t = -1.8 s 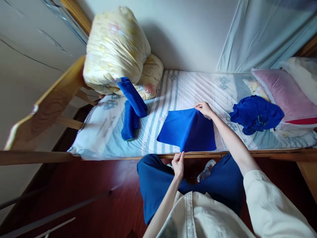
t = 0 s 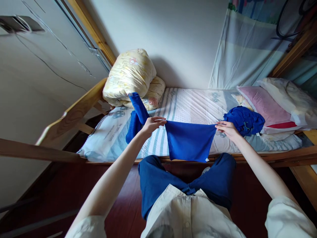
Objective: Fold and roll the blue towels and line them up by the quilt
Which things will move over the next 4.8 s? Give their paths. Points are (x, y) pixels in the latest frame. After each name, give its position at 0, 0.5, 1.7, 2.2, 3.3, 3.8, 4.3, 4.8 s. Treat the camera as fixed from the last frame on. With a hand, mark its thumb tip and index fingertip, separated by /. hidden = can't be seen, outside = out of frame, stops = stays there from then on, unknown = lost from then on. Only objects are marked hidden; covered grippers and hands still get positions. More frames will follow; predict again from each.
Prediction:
blue square towel: (190, 140) (190, 113) (189, 136) stops
left hand: (167, 122)/(164, 120) (169, 112)/(167, 110) (173, 151)/(170, 150) (176, 138)/(172, 139) (176, 122)/(174, 120) (175, 120)/(173, 118) (176, 123)/(176, 122) (176, 119)/(175, 119)
right hand: (214, 127)/(217, 125) (210, 115)/(212, 115) (203, 149)/(207, 150) (200, 139)/(205, 140) (198, 121)/(199, 122) stops

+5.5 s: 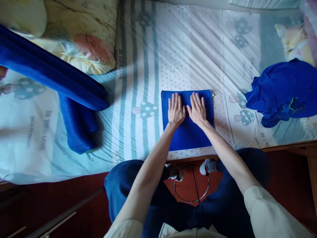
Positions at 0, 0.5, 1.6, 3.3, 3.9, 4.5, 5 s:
blue square towel: (188, 120) (188, 120) (188, 120) (190, 126) (190, 122) (191, 128) (191, 127)
left hand: (183, 106)/(177, 94) (183, 118)/(179, 107) (168, 146)/(164, 138) (169, 150)/(167, 148) (167, 146)/(167, 144) (166, 146)/(167, 148) (165, 143)/(166, 145)
right hand: (189, 107)/(192, 95) (188, 118)/(189, 107) (213, 137)/(214, 131) (213, 148)/(212, 143) (211, 138)/(212, 136) (214, 139)/(216, 144) (214, 138)/(213, 142)

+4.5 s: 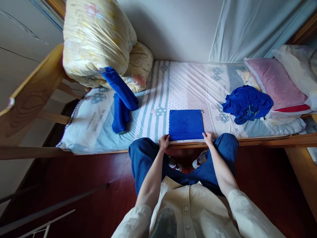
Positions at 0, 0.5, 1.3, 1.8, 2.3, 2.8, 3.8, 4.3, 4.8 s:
left hand: (169, 135)/(169, 137) (168, 134)/(169, 137) (170, 134)/(168, 139) (170, 134)/(168, 137) (174, 139)/(175, 132) (170, 143)/(175, 134) (167, 142)/(173, 139) (170, 135)/(170, 133) (169, 134)/(168, 134)
right hand: (202, 132)/(204, 136) (203, 133)/(203, 136) (201, 133)/(202, 134) (201, 132)/(202, 133) (203, 133)/(202, 129) (202, 138)/(197, 133) (204, 139)/(200, 136) (201, 133)/(202, 132) (202, 131)/(204, 136)

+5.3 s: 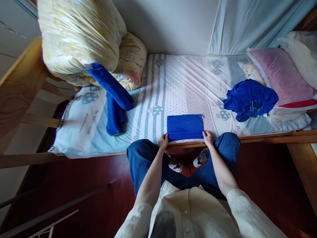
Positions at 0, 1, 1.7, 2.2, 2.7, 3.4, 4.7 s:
left hand: (166, 134)/(168, 135) (167, 133)/(167, 135) (167, 135)/(166, 134) (171, 141)/(174, 131) (168, 140)/(173, 131) (167, 138)/(170, 134) unknown
right hand: (203, 131)/(203, 135) (202, 130)/(202, 133) (203, 131)/(203, 131) (200, 138)/(197, 130) (203, 137)/(197, 130) (204, 135)/(199, 132) (202, 132)/(202, 132)

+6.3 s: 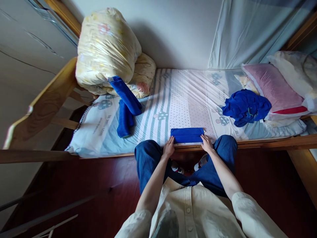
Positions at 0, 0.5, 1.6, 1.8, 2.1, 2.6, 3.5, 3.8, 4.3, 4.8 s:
blue square towel: (187, 136) (187, 135) (187, 137) (187, 138) (187, 137) (187, 138) (185, 137) (185, 137) (184, 135) (179, 131)
left hand: (172, 146)/(175, 136) (170, 144)/(174, 137) (169, 138)/(169, 137) (169, 137)/(169, 138) (169, 137)/(169, 138) (169, 138)/(169, 138) (174, 142)/(175, 143) (172, 138)/(172, 141) (173, 134)/(172, 134) (170, 129)/(170, 127)
right hand: (201, 143)/(199, 135) (204, 141)/(200, 134) (202, 135)/(203, 136) (202, 135)/(203, 136) (202, 135)/(203, 137) (202, 135)/(203, 137) (200, 139)/(196, 134) (202, 139)/(196, 135) (185, 137)/(184, 123) (173, 133)/(172, 129)

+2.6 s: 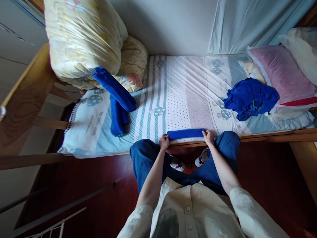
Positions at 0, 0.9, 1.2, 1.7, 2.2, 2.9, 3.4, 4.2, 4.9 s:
blue square towel: (186, 134) (184, 133) (184, 133) (183, 131) (177, 129) (131, 104) (116, 98) (119, 97) (119, 95)
left hand: (167, 134)/(168, 134) (173, 139)/(174, 140) (171, 134)/(171, 137) (171, 131)/(170, 130) (167, 126)/(167, 124) (147, 112)/(140, 109) (137, 111)/(127, 108) (133, 109)/(122, 105) (134, 109)/(120, 105)
right hand: (202, 130)/(203, 132) (200, 134)/(196, 130) (202, 134)/(196, 130) (184, 134)/(183, 119) (171, 131)/(169, 126) (110, 98)/(119, 95) (87, 93)/(98, 90) (102, 93)/(108, 84) unknown

